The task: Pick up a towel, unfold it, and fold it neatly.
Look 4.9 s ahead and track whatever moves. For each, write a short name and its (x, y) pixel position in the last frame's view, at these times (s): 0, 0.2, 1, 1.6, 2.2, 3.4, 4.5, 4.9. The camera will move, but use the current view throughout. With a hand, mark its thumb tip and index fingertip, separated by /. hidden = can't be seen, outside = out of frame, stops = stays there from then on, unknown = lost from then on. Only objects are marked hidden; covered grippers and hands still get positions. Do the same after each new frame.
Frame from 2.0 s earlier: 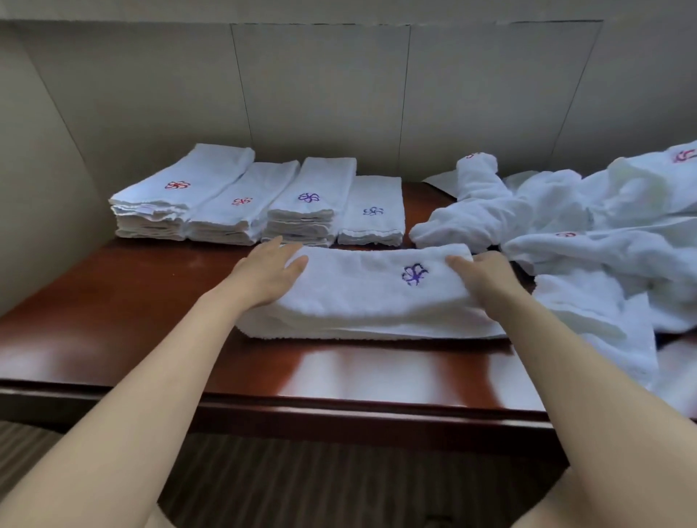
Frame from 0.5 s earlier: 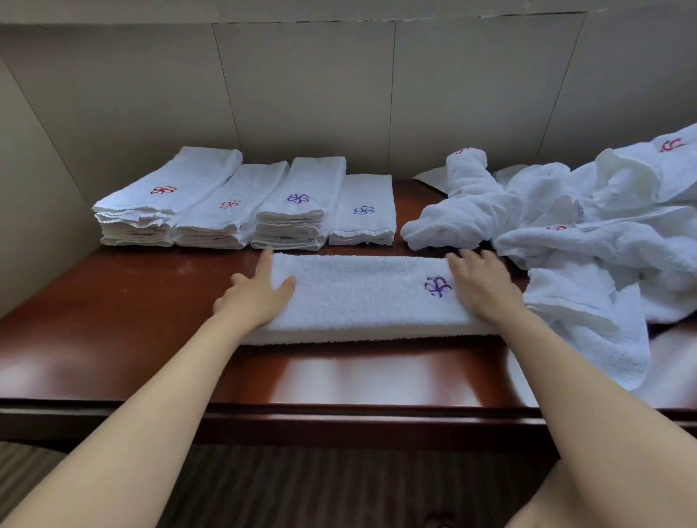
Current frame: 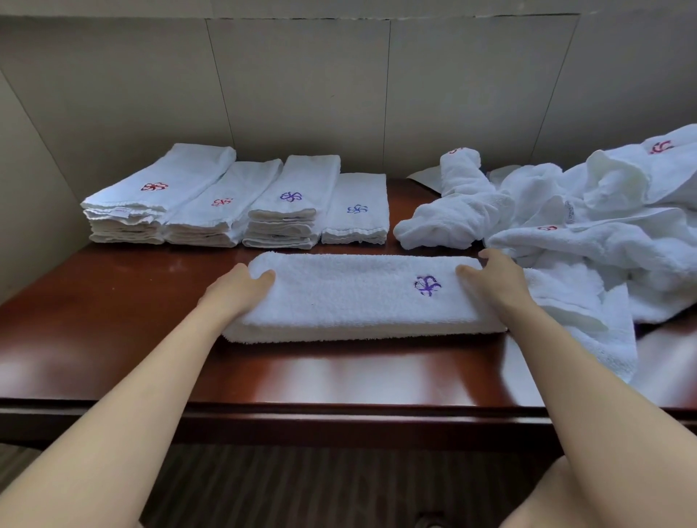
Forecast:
white towel with purple flower: (362, 294) (365, 295) (349, 287) (277, 143) (278, 108) (302, 176) stops
left hand: (270, 268)/(242, 272) (270, 269)/(241, 270) (293, 249)/(268, 240) outside (280, 175)/(285, 172) (275, 180)/(269, 165) (611, 211)/(617, 174) (617, 181)/(595, 187)
right hand: (462, 263)/(479, 252) (464, 256)/(484, 238) (407, 267)/(421, 237) (279, 56)/(280, 63) (266, 14)/(268, 16) (328, 157)/(332, 142) (664, 211)/(681, 171) (655, 182)/(642, 192)

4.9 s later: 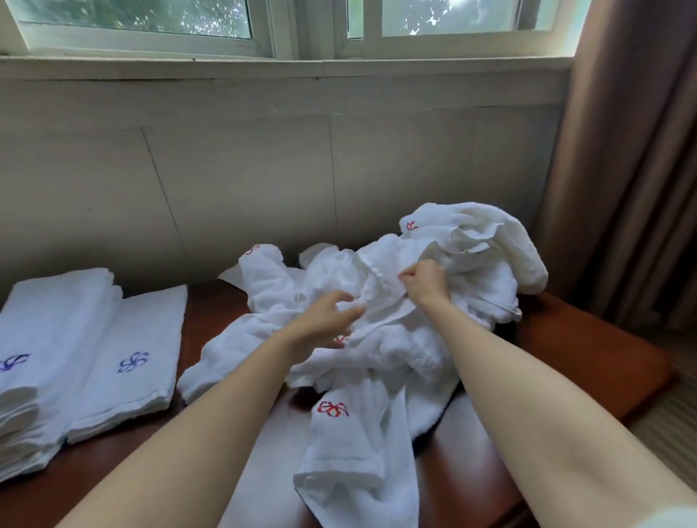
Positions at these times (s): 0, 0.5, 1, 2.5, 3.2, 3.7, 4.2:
white towel with red flower: (383, 278) (335, 324) (249, 305) outside outside outside outside
left hand: (364, 300)/(356, 298) (314, 304)/(329, 295) (246, 274)/(250, 286) outside outside outside outside
right hand: (404, 274)/(399, 282) (341, 291)/(328, 280) (304, 249)/(292, 258) outside (106, 455)/(98, 456) outside outside

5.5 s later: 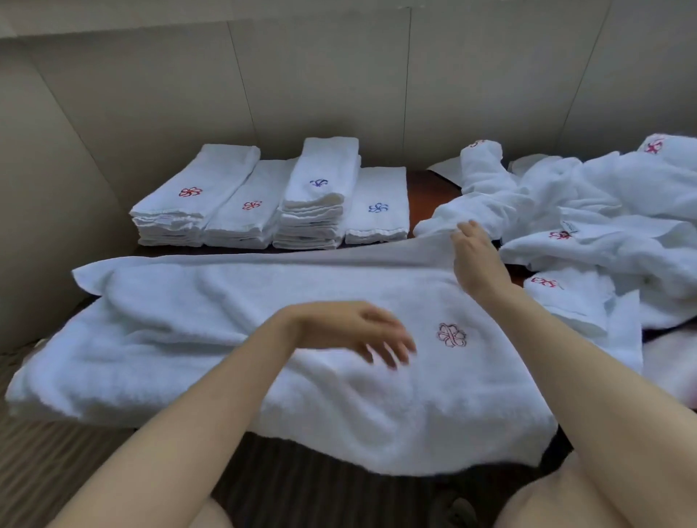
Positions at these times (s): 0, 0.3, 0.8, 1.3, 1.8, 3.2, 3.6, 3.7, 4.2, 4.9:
white towel with red flower: (305, 348) (301, 344) (302, 337) (271, 317) (273, 307) (271, 336) (285, 336) (287, 335) (292, 317) (292, 350)
left hand: (407, 341)/(413, 355) (363, 296)/(353, 270) (165, 294)/(173, 281) (44, 337)/(33, 338) (114, 281)/(118, 295) (302, 263)/(308, 259) (329, 264)/(337, 243) (329, 264)/(322, 251) (265, 234)/(263, 237) (227, 313)/(232, 309)
right hand: (470, 252)/(457, 246) (386, 294)/(394, 272) (268, 287)/(260, 272) (132, 297)/(150, 278) (138, 290)/(151, 274) (396, 254)/(391, 240) (429, 249)/(421, 246) (441, 248)/(438, 242) (451, 226)/(445, 224) (500, 317)/(484, 310)

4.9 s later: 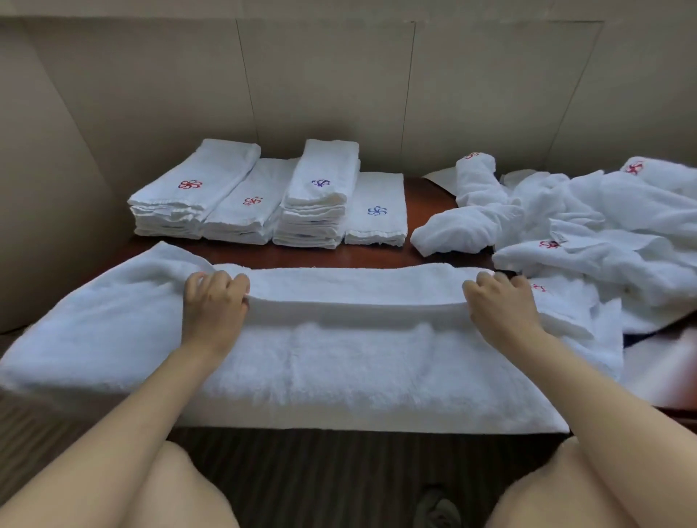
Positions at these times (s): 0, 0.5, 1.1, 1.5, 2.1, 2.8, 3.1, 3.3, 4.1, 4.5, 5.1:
white towel with red flower: (294, 343) (315, 342) (307, 328) (304, 331) (294, 329) (284, 321) (280, 319) (293, 325) (278, 330) (282, 327) (300, 324)
left hand: (229, 305)/(235, 300) (167, 259)/(158, 258) (190, 251)/(179, 265) (109, 244)/(119, 242) (70, 266)/(53, 289) (93, 258)/(92, 249) (86, 261)/(73, 242) (191, 262)/(190, 233) (403, 313)/(402, 285) (399, 304)/(400, 282) (203, 285)/(203, 291)
right hand: (495, 318)/(480, 311) (273, 268)/(268, 270) (193, 278)/(178, 277) (169, 267)/(184, 286) (201, 265)/(205, 261) (208, 251)/(220, 252) (218, 243)/(222, 245) (275, 253)/(275, 256) (464, 270)/(458, 274) (474, 267)/(484, 271) (246, 287)/(256, 275)

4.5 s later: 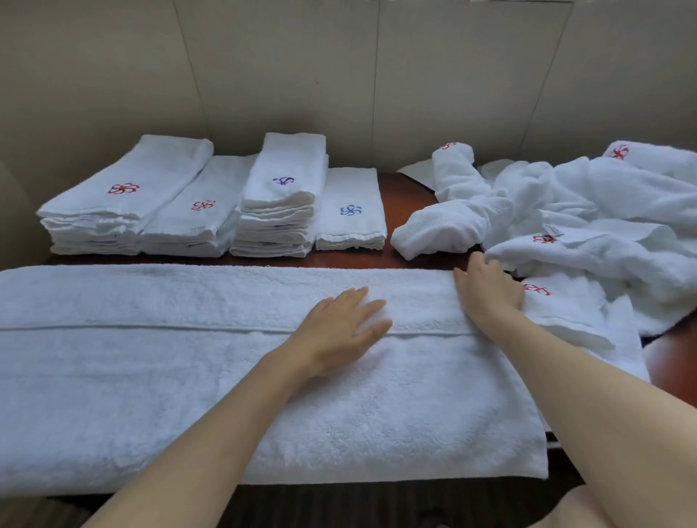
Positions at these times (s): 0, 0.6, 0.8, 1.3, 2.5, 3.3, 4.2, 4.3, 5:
white towel with red flower: (245, 359) (267, 353) (265, 347) (267, 349) (260, 350) (237, 351) (239, 307) (252, 309) (237, 316)
left hand: (387, 322)/(385, 293) (138, 315)/(140, 321) (79, 311)/(65, 302) (32, 308)/outside outside outside unknown
right hand: (466, 269)/(477, 273) (194, 314)/(208, 298) (175, 320)/(169, 319) (183, 325)/(179, 333) (158, 344)/(148, 351) (11, 496)/outside (134, 272)/(124, 280) (129, 277)/(127, 280) (370, 325)/(365, 309)

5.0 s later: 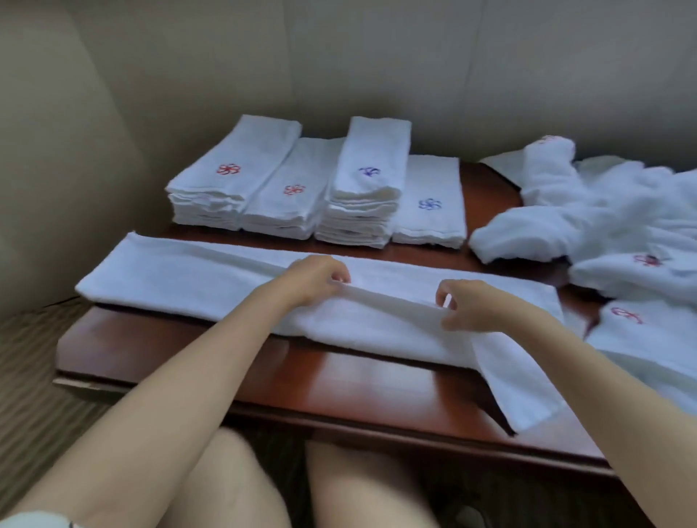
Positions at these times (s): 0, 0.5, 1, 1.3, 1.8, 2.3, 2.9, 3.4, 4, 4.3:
white towel with red flower: (321, 299) (326, 294) (323, 295) (321, 295) (330, 293) (361, 292) (336, 291) (348, 289) (351, 289) (331, 283)
left hand: (339, 284)/(346, 282) (349, 258)/(350, 263) (404, 260)/(398, 266) (408, 258)/(400, 262) (389, 251)/(385, 262) (238, 248)/(212, 257) (157, 236)/(145, 240) (126, 253)/(114, 258) (112, 280)/(90, 290) (108, 247)/(93, 236)
right hand: (442, 326)/(437, 309) (504, 298)/(506, 290) (520, 271)/(527, 272) (531, 269)/(535, 271) (438, 283)/(442, 276) (283, 247)/(278, 240) (248, 237)/(256, 238) (219, 252)/(229, 256) (194, 270)/(200, 274) (144, 251)/(153, 255)

